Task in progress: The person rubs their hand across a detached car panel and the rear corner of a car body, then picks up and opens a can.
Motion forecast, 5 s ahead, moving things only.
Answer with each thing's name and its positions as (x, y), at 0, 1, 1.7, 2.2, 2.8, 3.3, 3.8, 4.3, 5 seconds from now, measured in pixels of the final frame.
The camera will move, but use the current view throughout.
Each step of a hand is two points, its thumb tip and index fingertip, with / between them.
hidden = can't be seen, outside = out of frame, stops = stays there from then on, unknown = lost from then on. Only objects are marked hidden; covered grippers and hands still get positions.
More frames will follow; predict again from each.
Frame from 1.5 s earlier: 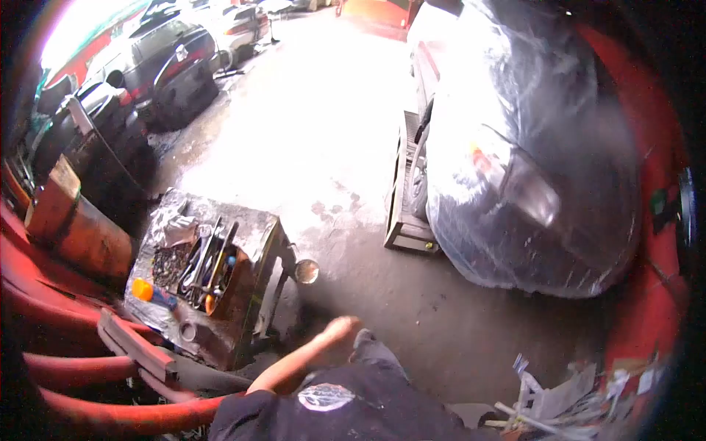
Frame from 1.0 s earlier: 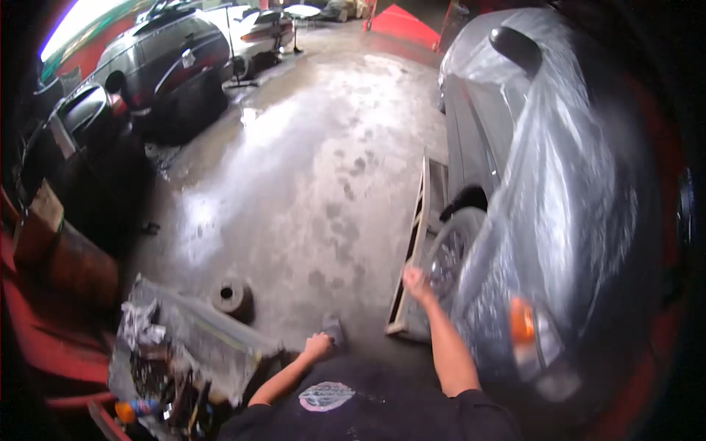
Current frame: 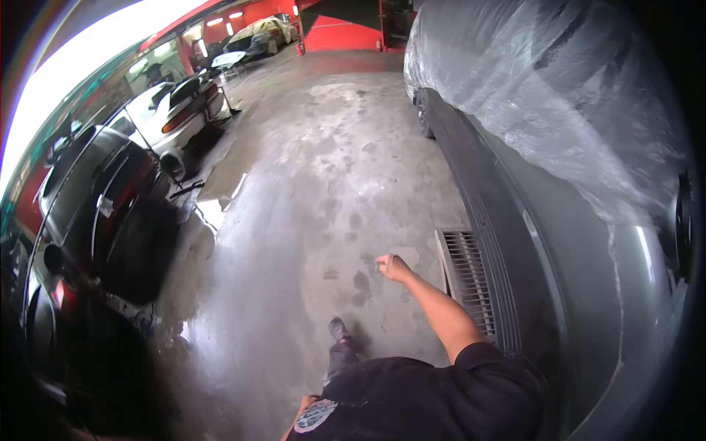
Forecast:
left hand: (316, 394)/(319, 391) (328, 189)/(330, 192) (363, 121)/(363, 125) (389, 97)/(390, 100) (374, 98)/(375, 101) (363, 82)/(364, 84) (350, 70)/(351, 72) (329, 64)/(329, 66) (323, 58)/(322, 60)
right hand: (381, 270)/(377, 263) (397, 196)/(395, 198) (413, 139)/(414, 142) (412, 99)/(413, 102) (409, 96)/(411, 98) (396, 87)/(396, 89) (373, 62)/(372, 63) (366, 67)/(367, 68) (350, 56)/(349, 57)

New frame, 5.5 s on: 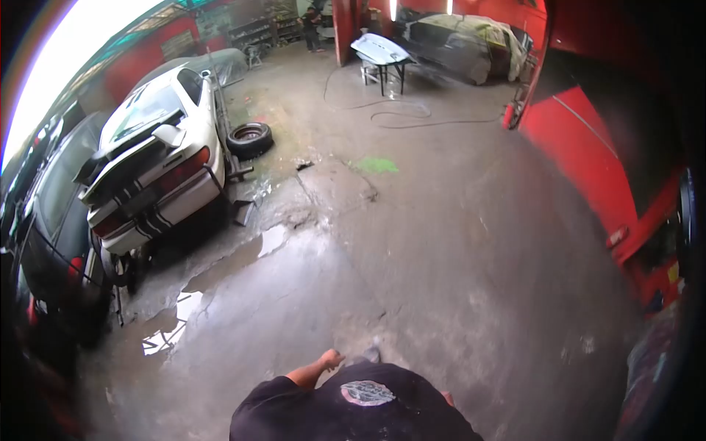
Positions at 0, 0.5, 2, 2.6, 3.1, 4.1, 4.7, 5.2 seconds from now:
left hand: (345, 355)/(339, 361) (376, 249)/(374, 256) (338, 175)/(338, 181) (327, 155)/(327, 161) (311, 150)/(310, 155) (306, 136)/(305, 141) (307, 127)/(307, 131) (301, 134)/(301, 138)
right hand: (437, 394)/(436, 393) (457, 293)/(455, 294) (388, 157)/(388, 160) (387, 139)/(385, 142) (379, 144)/(379, 147) (359, 125)/(357, 127) (351, 127)/(351, 129) (353, 138)/(353, 140)

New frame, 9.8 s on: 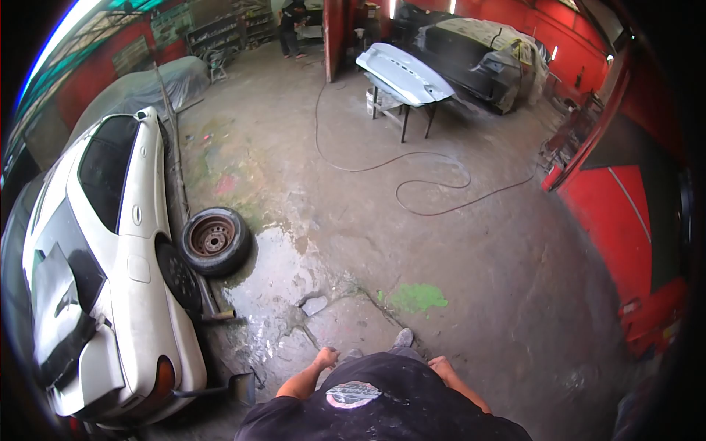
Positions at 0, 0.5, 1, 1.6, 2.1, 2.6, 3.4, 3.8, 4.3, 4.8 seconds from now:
right hand: (432, 367)/(427, 365) (433, 366)/(429, 365) (433, 367)/(428, 365) (433, 369)/(428, 366) (433, 370)/(427, 367) (433, 370)/(428, 367) (432, 372)/(427, 369) (432, 371)/(427, 369) (433, 373)/(428, 371) (434, 379)/(434, 379)

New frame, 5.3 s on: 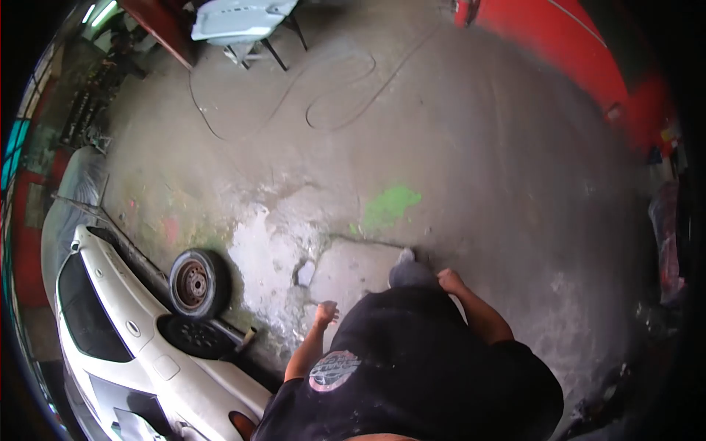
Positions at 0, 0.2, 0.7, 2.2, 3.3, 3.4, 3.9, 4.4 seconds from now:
left hand: (336, 303)/(337, 304) (342, 271)/(343, 272) (362, 208)/(362, 213) (342, 56)/(344, 63) (290, 2)/(285, 3) outside/(277, 0) outside outside
right hand: (439, 279)/(439, 278) (447, 257)/(445, 257) (458, 232)/(457, 234) (400, 27)/(402, 29) outside/(333, 2) (341, 1)/(342, 4) outside/(350, 3) outside

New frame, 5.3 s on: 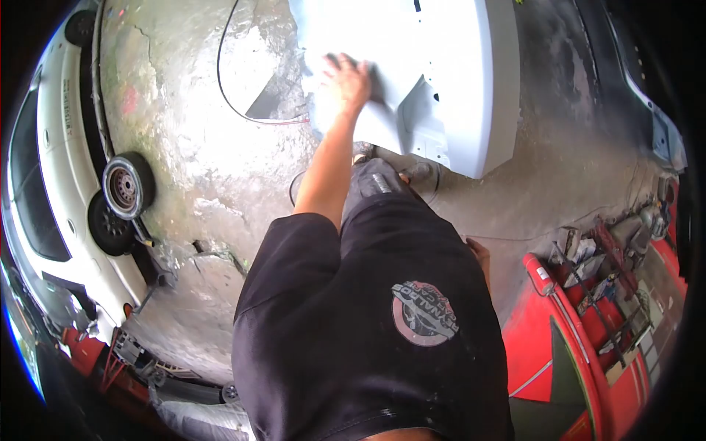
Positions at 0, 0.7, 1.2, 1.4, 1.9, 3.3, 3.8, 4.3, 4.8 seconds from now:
left hand: (363, 64)/(339, 53) (393, 73)/(378, 50) unknown
right hand: (470, 249)/(468, 239) (468, 242)/(466, 232) (466, 249)/(465, 239) (465, 248)/(464, 238) (462, 246)/(461, 237) (461, 245)/(460, 235) stops

